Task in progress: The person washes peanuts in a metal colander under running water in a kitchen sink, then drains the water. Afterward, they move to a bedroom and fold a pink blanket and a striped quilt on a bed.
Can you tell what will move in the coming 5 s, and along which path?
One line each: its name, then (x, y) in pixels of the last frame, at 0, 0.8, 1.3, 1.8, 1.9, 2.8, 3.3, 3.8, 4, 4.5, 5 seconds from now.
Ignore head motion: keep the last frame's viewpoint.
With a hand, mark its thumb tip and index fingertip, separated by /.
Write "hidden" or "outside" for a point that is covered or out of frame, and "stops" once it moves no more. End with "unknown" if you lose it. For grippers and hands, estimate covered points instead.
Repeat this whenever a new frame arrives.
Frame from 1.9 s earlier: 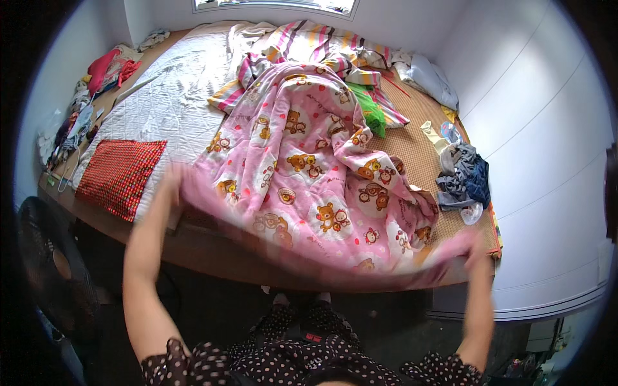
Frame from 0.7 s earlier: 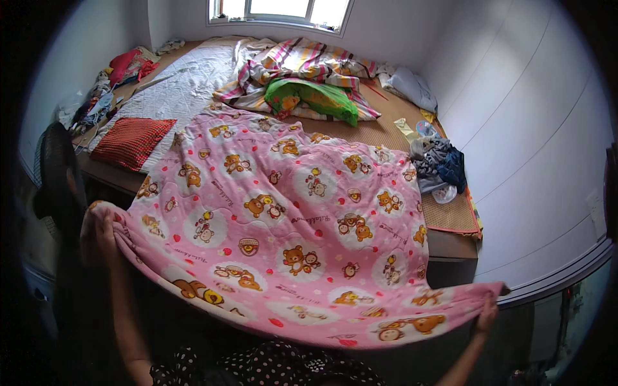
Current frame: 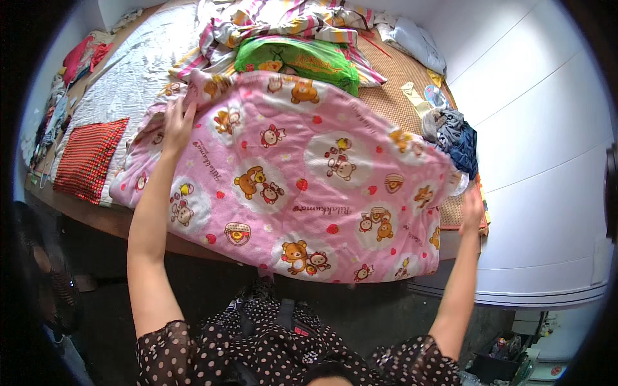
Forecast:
pink teddy bear blanket: (295, 179) (302, 190) (262, 179) (236, 170) (233, 171) (269, 157) (216, 166) (225, 183) (228, 169) (231, 167) (226, 166)
left hand: (201, 107)/(189, 93) (145, 215)/(139, 211) (121, 188)/(115, 185) (100, 160)/(99, 160) (94, 190)/(92, 190) (121, 162)/(113, 154) (113, 233)/(126, 235) (155, 202)/(149, 193) (231, 165)/(217, 143) (242, 188)/(223, 163) (215, 238)/(201, 204)
right hand: (474, 201)/(474, 199) (446, 266)/(438, 263) (448, 258)/(440, 256) (459, 249)/(453, 250) (459, 250)/(453, 252) (466, 219)/(463, 212) (231, 260)/(214, 237) (350, 197)/(356, 195) (350, 198)/(354, 198) (356, 242)/(358, 239) (377, 198)/(376, 200)

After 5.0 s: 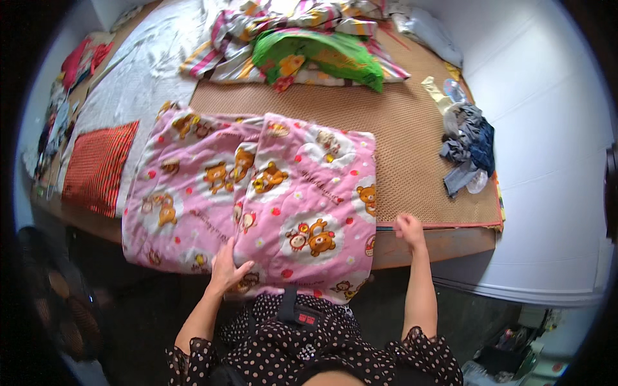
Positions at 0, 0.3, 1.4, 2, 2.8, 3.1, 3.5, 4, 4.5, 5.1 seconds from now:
pink teddy bear blanket: (253, 198) (241, 205) (319, 208) (279, 208) (294, 203) (439, 198) (453, 188) stops
green floral pillow: (317, 56) (317, 56) (317, 56) (317, 56) (317, 56) (317, 56) (317, 56) (317, 56) (322, 58) (343, 133)
left hand: (248, 265)/(232, 235) (225, 260)/(204, 242) (302, 288)/(316, 266) (144, 215)/(163, 199) (203, 235)/(216, 228) (341, 201)/(331, 184) (312, 191)/(308, 185) (323, 68)/(326, 49) (329, 68)/(325, 67) (376, 151)/(372, 147)
right hand: (395, 218)/(394, 218) (374, 170)/(375, 166) (389, 278)/(386, 275) (292, 303)/(286, 298) (380, 182)/(380, 172) (501, 225)/(509, 229) (395, 175)/(403, 166) (380, 178)/(390, 168) stops

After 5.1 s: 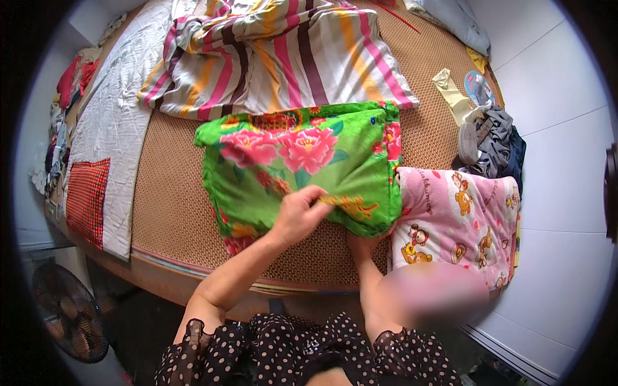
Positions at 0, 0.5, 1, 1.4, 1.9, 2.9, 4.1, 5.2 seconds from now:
striped quilt: (275, 53) (275, 53) (275, 53) (275, 53) (261, 34) (206, 171) (135, 207) (193, 154)
green floral pillow: (301, 169) (302, 187) (308, 163) (451, 196) stops
left hand: (329, 207)/(326, 200) (338, 248)/(347, 218) (340, 142)/(340, 121) (417, 144)/(424, 113) (300, 116)/(296, 118) (138, 241)/(137, 235) (114, 231)/(117, 229) (183, 259)/(171, 250)
right hand: (353, 216)/(369, 203) (347, 218)/(365, 203) (356, 213)/(376, 200) (355, 217)/(371, 205) (355, 216)/(371, 205) (365, 219)/(378, 207) (344, 308)/(347, 300) (349, 286)/(358, 274)

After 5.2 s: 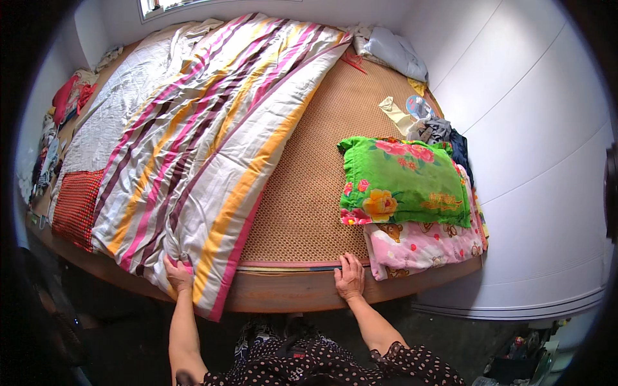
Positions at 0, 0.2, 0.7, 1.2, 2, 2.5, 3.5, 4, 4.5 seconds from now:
striped quilt: (208, 150) (213, 149) (205, 151) (201, 146) (192, 166) (193, 170) (201, 131) (194, 94) (226, 70)
left hand: (178, 261)/(166, 253) (178, 261)/(164, 254) (181, 264)/(167, 257) (184, 265)/(170, 257) (184, 262)/(171, 254) (181, 266)/(167, 254) (185, 218)/(177, 207) (185, 220)/(177, 211) (181, 208)/(172, 199)
right hand: (337, 270)/(343, 257) (337, 271)/(342, 258) (338, 273)/(343, 259) (340, 273)/(345, 259) (342, 270)/(347, 257) (341, 273)/(345, 260) (298, 90)/(294, 84) (282, 103)/(280, 102) (280, 111)/(278, 111)

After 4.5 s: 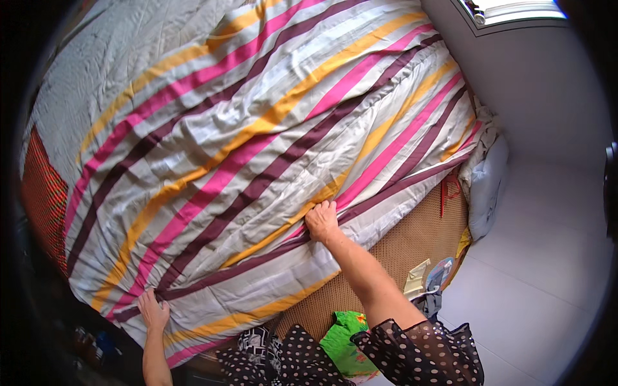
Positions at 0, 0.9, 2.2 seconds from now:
striped quilt: (270, 174) (328, 124) (314, 99)
left hand: (161, 303)/(152, 286) (256, 125)/(242, 110) (262, 126)/(246, 113)
right hand: (316, 228)/(315, 220) (425, 188)/(430, 195) (329, 108)/(344, 107)

